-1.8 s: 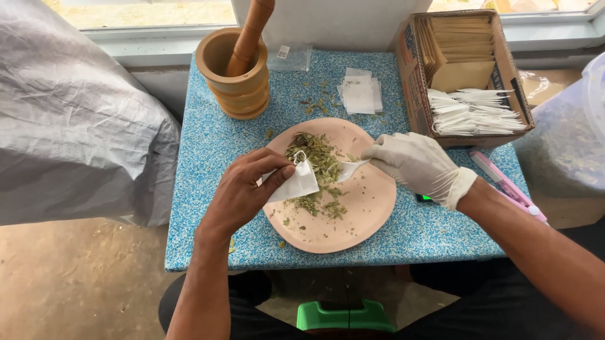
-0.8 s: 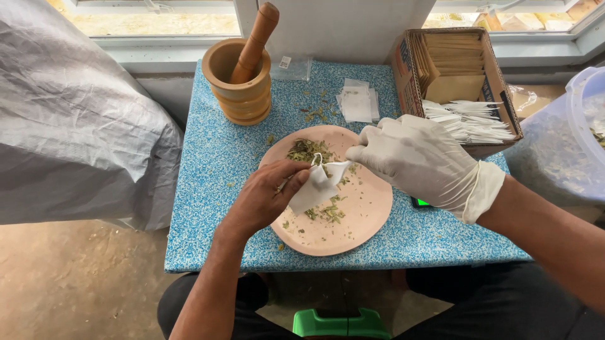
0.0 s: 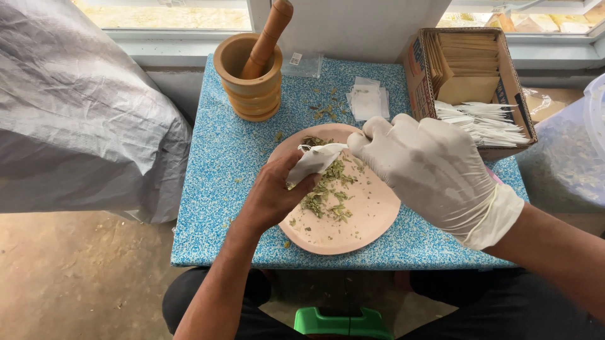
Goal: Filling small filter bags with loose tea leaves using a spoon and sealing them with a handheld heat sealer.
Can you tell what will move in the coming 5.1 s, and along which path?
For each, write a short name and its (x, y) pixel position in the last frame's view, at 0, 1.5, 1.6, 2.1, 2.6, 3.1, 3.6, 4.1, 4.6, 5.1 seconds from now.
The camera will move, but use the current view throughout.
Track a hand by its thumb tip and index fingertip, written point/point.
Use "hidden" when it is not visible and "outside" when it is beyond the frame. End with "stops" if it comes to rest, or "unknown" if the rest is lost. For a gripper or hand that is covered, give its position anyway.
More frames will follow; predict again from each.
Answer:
white filter tea bag: (310, 162) (271, 148) (275, 149) (288, 168) (309, 177) (312, 181) (317, 182) (321, 184) (334, 189) (330, 179)
white plastic spoon: (340, 147) (338, 200) (338, 193) (353, 180) (375, 163) (361, 174) (363, 174) (366, 178) (367, 174) (354, 164)
left hand: (319, 178)/(310, 165) (288, 153)/(297, 130) (294, 157)/(301, 133) (308, 173)/(306, 157) (327, 178)/(317, 163) (323, 192)/(319, 172) (322, 200)/(321, 169) (323, 203)/(327, 170) (348, 204)/(337, 174) (342, 188)/(333, 166)
right hand: (381, 129)/(365, 136) (354, 200)/(347, 197) (353, 192)/(349, 188) (368, 182)/(364, 176) (399, 164)/(385, 155) (381, 173)/(368, 167) (384, 174)/(369, 167) (386, 177)/(370, 171) (391, 167)/(376, 169) (394, 154)/(377, 160)

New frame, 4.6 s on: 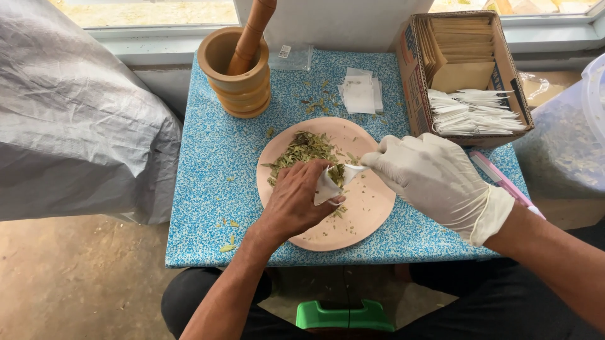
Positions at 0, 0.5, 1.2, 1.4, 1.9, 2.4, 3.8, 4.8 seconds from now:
white filter tea bag: (327, 185) (322, 175) (278, 147) (276, 146) (267, 146) (282, 157) (288, 166) (293, 172)
white plastic spoon: (358, 169) (344, 159) (365, 164) (339, 211) (310, 188) (340, 178) (373, 179) (346, 166)
left hand: (342, 200)/(330, 169) (334, 184)/(325, 162) (293, 159)/(290, 137) (292, 152)/(287, 133) (288, 153)/(279, 130) (295, 165)/(293, 141) (295, 183)/(299, 154) (297, 190)/(307, 159)
right hand: (383, 160)/(367, 164) (384, 148)/(367, 155) (387, 164)/(383, 161) (358, 210)/(352, 205) (323, 192)/(318, 185) (359, 181)/(354, 175) (393, 171)/(389, 171) (362, 166)/(359, 163)

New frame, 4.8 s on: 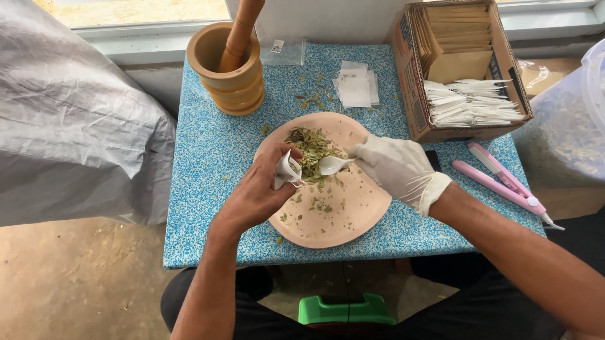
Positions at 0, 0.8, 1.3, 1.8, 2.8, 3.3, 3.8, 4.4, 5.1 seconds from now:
white filter tea bag: (287, 170) (295, 174) (280, 165) (274, 163) (297, 174) (296, 172) (294, 163) (308, 175) (293, 166)
white plastic spoon: (342, 162) (343, 154) (362, 137) (347, 159) (341, 156) (323, 150) (340, 189) (337, 195) (337, 195)
left hand: (291, 189)/(301, 157) (299, 195)/(306, 161) (289, 185)/(291, 151) (284, 182)/(285, 149) (302, 196)/(306, 163) (307, 184)/(300, 162) (306, 177)/(304, 146) (318, 193)/(320, 163) (305, 185)/(306, 152)
right hand: (358, 162)/(355, 158) (367, 148)/(361, 149) (382, 124)/(385, 132) (362, 154)/(363, 154) (362, 148)/(354, 149) (364, 128)/(353, 140) (359, 188)/(356, 185) (324, 172)/(316, 166) (329, 124)/(328, 123)

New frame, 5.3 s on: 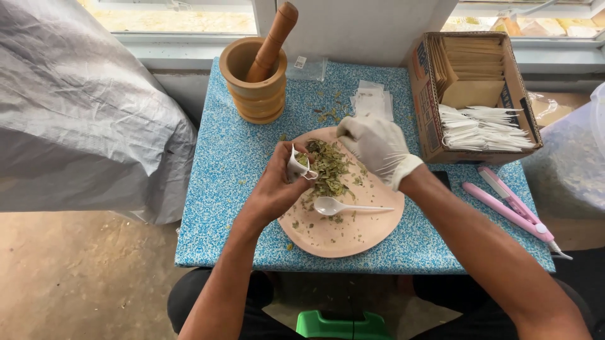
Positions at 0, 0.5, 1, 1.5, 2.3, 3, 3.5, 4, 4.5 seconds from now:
white filter tea bag: (299, 164) (302, 161) (338, 160) (350, 151) (351, 156) (355, 162) (355, 163) (432, 165) (443, 179)
left hand: (308, 181)/(308, 156) (317, 172)/(307, 150) (348, 187)/(335, 143) (336, 159)/(343, 147) (339, 164)/(344, 155) (339, 166)/(347, 157) (341, 168)/(348, 157) (274, 139)/(270, 116) (288, 144)/(285, 121)
right hand: (339, 139)/(340, 135) (340, 138)/(330, 131) (352, 158)/(351, 153) (362, 161)/(362, 152) (367, 164)/(365, 157) (366, 162)/(364, 162) (358, 179)/(360, 169) (451, 172)/(456, 169) (552, 137)/(530, 122)

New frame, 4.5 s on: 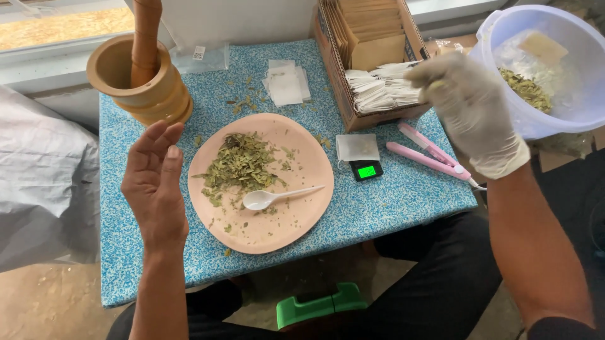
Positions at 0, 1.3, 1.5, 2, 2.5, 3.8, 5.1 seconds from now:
white filter tea bag: (357, 147) (357, 147) (353, 148) (343, 155) (324, 163) (307, 185) (219, 146)
left hand: (178, 150)/(165, 126) (192, 144)/(202, 140) (188, 144)/(198, 138) (175, 147)/(187, 140) (278, 182)/(288, 161) (285, 195)/(293, 187) (209, 162)/(215, 151)
right hand: (428, 86)/(411, 75) (372, 136)/(365, 125) (356, 155)/(355, 136) (348, 159)/(352, 149) (336, 167)/(313, 151) (314, 175)/(291, 139) (415, 169)/(430, 139)

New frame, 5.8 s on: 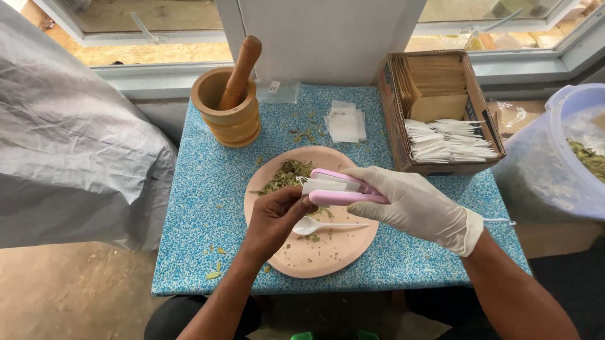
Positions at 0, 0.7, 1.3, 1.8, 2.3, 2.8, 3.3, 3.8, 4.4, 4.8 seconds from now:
white filter tea bag: (321, 188) (333, 201) (324, 201) hidden hidden hidden (324, 205) stops
pink handheld heat sealer: (350, 189) (350, 188) (344, 191) (335, 194) (335, 193) (334, 189) (338, 192) stops
left hand: (311, 198)/(317, 190) (321, 202)/(327, 195) (328, 210)/(326, 180) (317, 206)/(319, 182) (318, 204)/(315, 183) (321, 207)/(316, 176) (316, 200)/(318, 191) (320, 203)/(320, 194) stops
right hand: (346, 209)/(344, 170) (346, 202)/(339, 174) (345, 201)/(338, 178) (343, 208)/(333, 180) (339, 205)/(334, 185) (338, 198)/(330, 178) (337, 203)/(328, 184) (339, 202)/(332, 191) (338, 201)/(331, 188) (338, 203)/(332, 186)

